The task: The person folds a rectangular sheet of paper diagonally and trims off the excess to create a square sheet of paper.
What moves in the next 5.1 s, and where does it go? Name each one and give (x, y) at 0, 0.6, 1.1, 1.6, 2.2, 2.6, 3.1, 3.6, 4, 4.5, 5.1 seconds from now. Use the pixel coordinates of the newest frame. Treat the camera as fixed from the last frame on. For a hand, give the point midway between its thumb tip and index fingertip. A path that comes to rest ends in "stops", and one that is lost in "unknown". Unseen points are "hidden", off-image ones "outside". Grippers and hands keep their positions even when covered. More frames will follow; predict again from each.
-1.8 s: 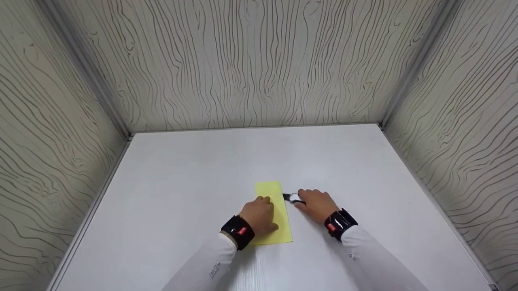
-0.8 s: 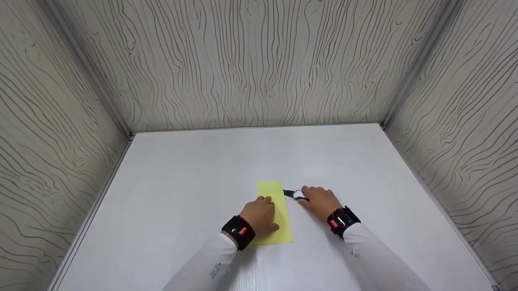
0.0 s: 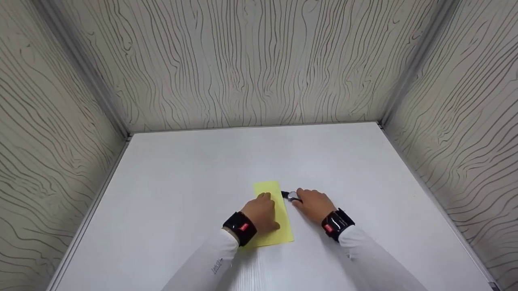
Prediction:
black and yellow utility knife: (303, 199) (302, 198) (301, 196) (299, 195) (299, 193) (299, 192) (309, 191) (336, 186) (347, 185) (352, 188) (355, 191)
left hand: (280, 223) (281, 221) (281, 221) (281, 222) (281, 222) (281, 223) (280, 220) (278, 220) (272, 229) (254, 241) (257, 244)
right hand: (302, 208) (302, 205) (302, 203) (300, 202) (301, 200) (301, 199) (314, 198) (342, 195) (350, 199) (358, 195) (362, 195)

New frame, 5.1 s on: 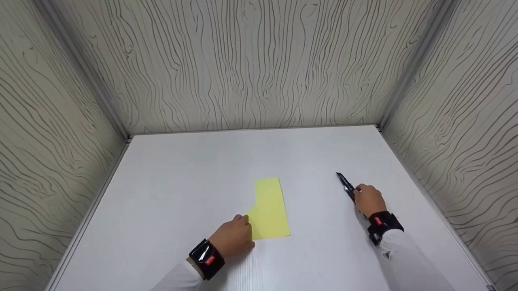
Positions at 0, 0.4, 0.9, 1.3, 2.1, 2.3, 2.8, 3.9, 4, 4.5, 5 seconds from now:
large yellow paper sheet: (267, 215) (268, 209) (269, 205) (268, 205) (271, 207) (272, 207) (272, 205) (264, 196) (264, 194) (268, 198) (264, 198)
narrow yellow paper strip: (271, 207) (272, 201) (274, 199) (274, 199) (294, 200) (305, 199) (315, 196) stops
left hand: (256, 246) (260, 240) (266, 231) (266, 231) (260, 234) (259, 231) (259, 230) (253, 201) (254, 201) (261, 204) (244, 206)
right hand: (360, 197) (328, 194) (280, 212) (276, 220) (296, 222) (306, 218) (306, 205) (287, 202) (288, 200) (291, 204) (299, 212)

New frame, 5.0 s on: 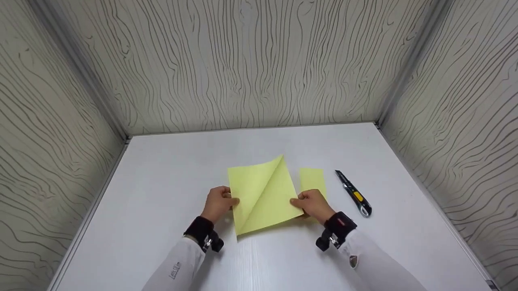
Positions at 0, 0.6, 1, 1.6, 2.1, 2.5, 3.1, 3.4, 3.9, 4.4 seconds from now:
large yellow paper sheet: (263, 196) (262, 207) stops
left hand: (244, 205) (239, 202) (245, 206) (262, 213) (265, 218) (261, 222) (251, 237) (243, 247) (240, 255) (250, 222)
right hand: (299, 210) (299, 224) (294, 219) (280, 218) (276, 218) (274, 212) (283, 197) (285, 193) (291, 189) (317, 196)

